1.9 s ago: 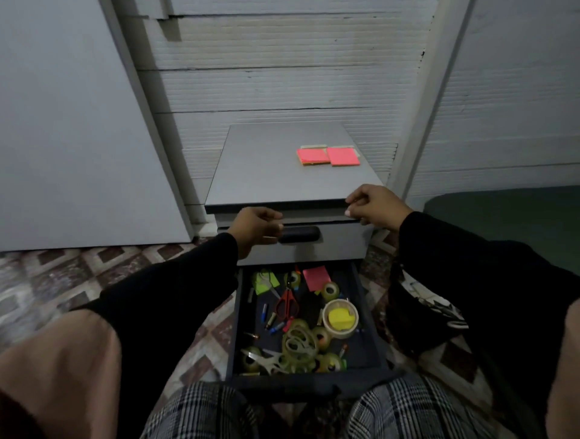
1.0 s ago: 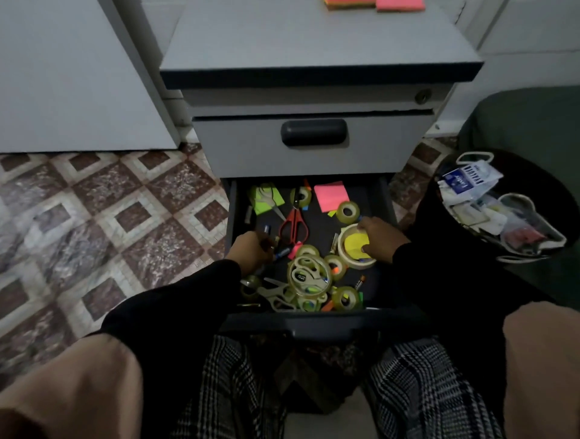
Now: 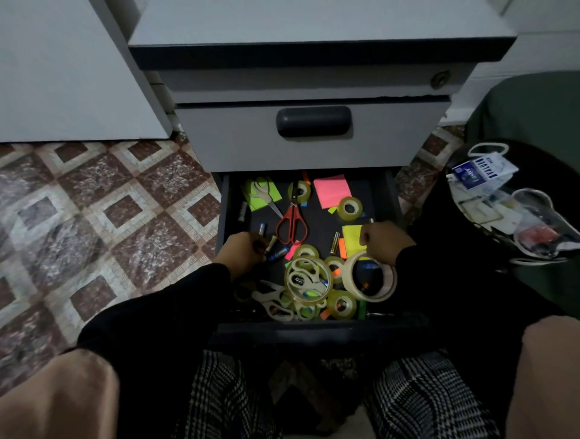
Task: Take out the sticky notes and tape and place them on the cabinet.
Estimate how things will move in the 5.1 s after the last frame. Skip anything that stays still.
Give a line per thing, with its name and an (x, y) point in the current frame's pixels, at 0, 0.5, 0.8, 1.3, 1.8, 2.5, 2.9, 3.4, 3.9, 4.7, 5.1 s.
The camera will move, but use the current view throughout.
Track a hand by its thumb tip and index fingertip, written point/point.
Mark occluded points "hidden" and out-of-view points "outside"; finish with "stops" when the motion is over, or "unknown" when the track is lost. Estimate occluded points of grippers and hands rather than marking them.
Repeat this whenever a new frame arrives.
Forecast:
yellow sticky note pad: (355, 239) (352, 240) (359, 255) (352, 233) (353, 237) (356, 224) (371, 186) (438, 20) outside outside outside
green sticky note pad: (263, 195) (263, 195) (264, 193) (270, 213) (277, 224) (267, 217) (273, 185) outside outside outside outside
white-handled scissors: (266, 197) (266, 197) (266, 197) (271, 221) (283, 228) (294, 240) stops
left hand: (261, 255)/(264, 244) (261, 222)/(260, 210) (264, 222)/(260, 210) (261, 228)/(248, 204) (257, 228)/(252, 217) (253, 222)/(254, 214) (253, 186)/(257, 181) (277, 47)/(268, 30) outside outside outside
right hand: (369, 238)/(366, 240) (356, 242)/(356, 226) (360, 234)/(358, 235) (364, 216)/(350, 201) (362, 216)/(355, 206) (377, 214)/(375, 212) (399, 189)/(412, 185) (479, 36)/(510, 16) outside outside outside

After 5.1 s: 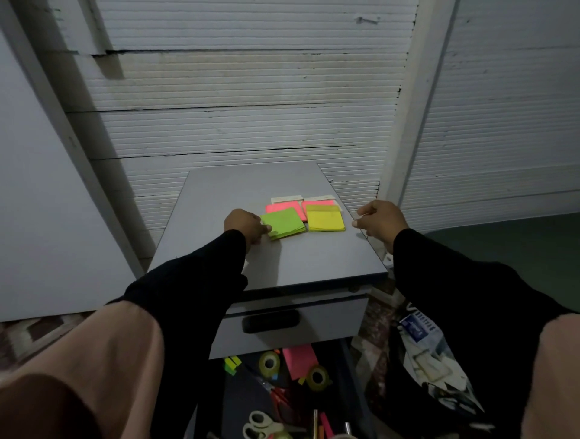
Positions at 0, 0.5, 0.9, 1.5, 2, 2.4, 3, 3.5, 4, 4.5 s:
green sticky note pad: (283, 224) (282, 238) stops
pink sticky note pad: (300, 360) (300, 360) (300, 360) (300, 360) (300, 360) (314, 382) (311, 390) (312, 394) (314, 395) (316, 403)
left hand: (270, 229)/(262, 225) (259, 303)/(246, 299) (248, 395)/(236, 393) (243, 422)/(236, 415) (232, 428)/(236, 415) outside/(237, 431) outside outside outside outside
right hand: (352, 226)/(359, 220) (318, 286)/(317, 272) (327, 363)/(328, 358) (311, 396)/(309, 377) (309, 391)/(298, 366) (316, 399)/(316, 399) (327, 394)/(328, 371) (327, 396)/(329, 380) (328, 393)/(328, 382) (327, 396)/(324, 390)

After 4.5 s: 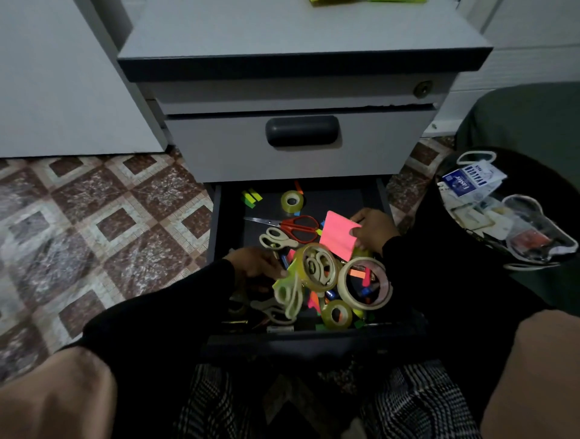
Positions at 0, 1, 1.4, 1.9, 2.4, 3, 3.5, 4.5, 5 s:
pink sticky note pad: (340, 234) (352, 218) (394, 133) outside outside outside stops
green sticky note pad: (286, 281) (269, 242) (287, 155) (327, 12) outside outside outside stops
left hand: (288, 275)/(280, 272) (247, 239)/(246, 236) (258, 156)/(254, 148) outside outside outside outside (255, 253)/(248, 235) (270, 287)/(273, 271)
right hand: (352, 231)/(350, 225) (372, 212)/(372, 209) (425, 117)/(437, 103) outside outside outside outside (373, 213)/(378, 197) (360, 287)/(362, 249)

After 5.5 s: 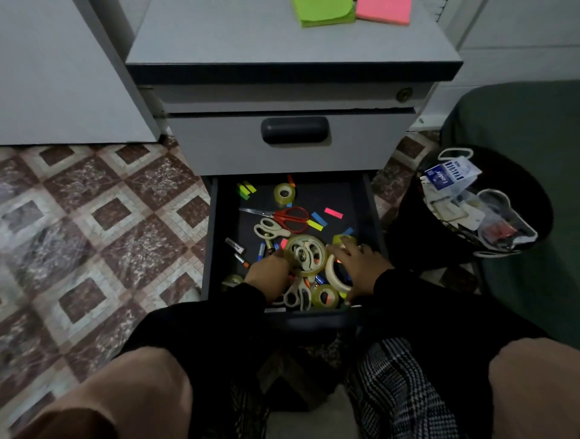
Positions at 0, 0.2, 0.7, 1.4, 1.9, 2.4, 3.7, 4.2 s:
cream masking tape roll: (343, 272) (343, 273) (341, 261) (322, 134) (291, 46) outside outside outside
large thin clear tape ring: (305, 255) (305, 256) (288, 244) (210, 116) (174, 33) outside outside outside
left hand: (288, 274)/(285, 265) (287, 273)/(286, 266) (269, 254)/(275, 246) (178, 128)/(176, 116) (143, 34)/(139, 26) outside outside outside
right hand: (347, 300)/(329, 243) (349, 284)/(329, 245) (347, 285)/(327, 231) (328, 154)/(289, 62) (279, 51)/outside outside outside outside

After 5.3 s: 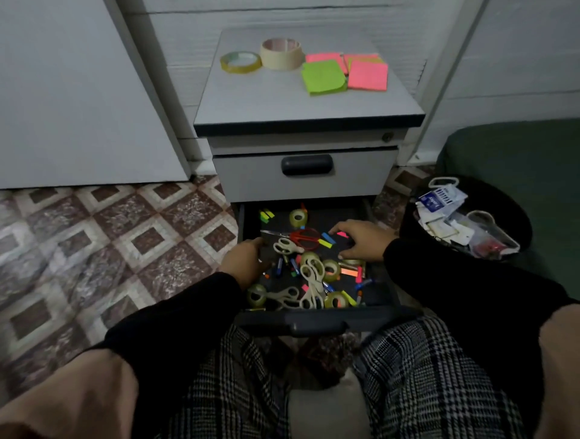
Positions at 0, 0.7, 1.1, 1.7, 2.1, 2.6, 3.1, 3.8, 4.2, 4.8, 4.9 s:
small yellowish tape roll: (330, 270) (330, 270) (331, 269) (336, 268) (335, 264) (318, 209) (302, 112) (289, 76) stops
small yellowish tape roll: (310, 262) (310, 262) (310, 261) (293, 263) (288, 266) (273, 216) (240, 120) (234, 84) (243, 84) (262, 77) (262, 76)
left hand: (272, 262)/(267, 245) (293, 267)/(303, 251) (297, 266)/(308, 251) (288, 267)/(294, 257) (284, 265)/(285, 262) (271, 227)/(270, 215) (245, 130)/(234, 98) (241, 91)/(227, 62) (248, 89)/(236, 62) (265, 80)/(252, 58) (266, 80)/(250, 55)
right hand: (337, 253)/(329, 230) (340, 275)/(333, 247) (330, 276)/(326, 256) (336, 276)/(333, 254) (333, 271)/(332, 248) (318, 219)/(315, 192) (300, 124)/(300, 88) (286, 81)/(294, 61) (284, 74)/(294, 47) (331, 74)/(339, 48) (331, 76)/(341, 50)

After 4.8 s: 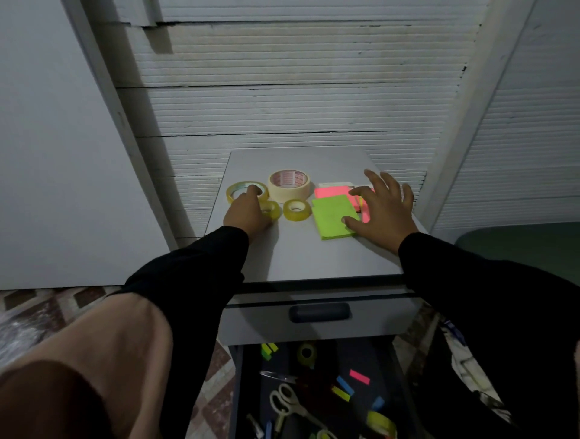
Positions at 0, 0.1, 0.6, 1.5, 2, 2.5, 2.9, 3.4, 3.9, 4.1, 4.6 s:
small yellowish tape roll: (382, 424) (382, 424) (382, 424) (379, 421) (376, 421) (374, 422) (374, 425) (377, 411) (371, 369) (359, 345) (326, 255)
small yellowish tape roll: outside outside outside outside outside outside outside outside (290, 414) (274, 385) (254, 282)
left hand: (273, 217)/(259, 193) (273, 218)/(258, 191) (302, 272)/(291, 237) outside/(303, 420) outside outside outside outside (289, 417)/(287, 388) (277, 389)/(274, 362) (261, 290)/(253, 272)
right hand: (344, 217)/(352, 190) (345, 220)/(354, 193) (367, 274)/(373, 240) outside/(382, 412) (384, 421)/(381, 406) outside/(379, 424) outside/(384, 430) outside/(370, 400) (371, 405)/(360, 353) (360, 382)/(346, 326) (325, 282)/(324, 240)

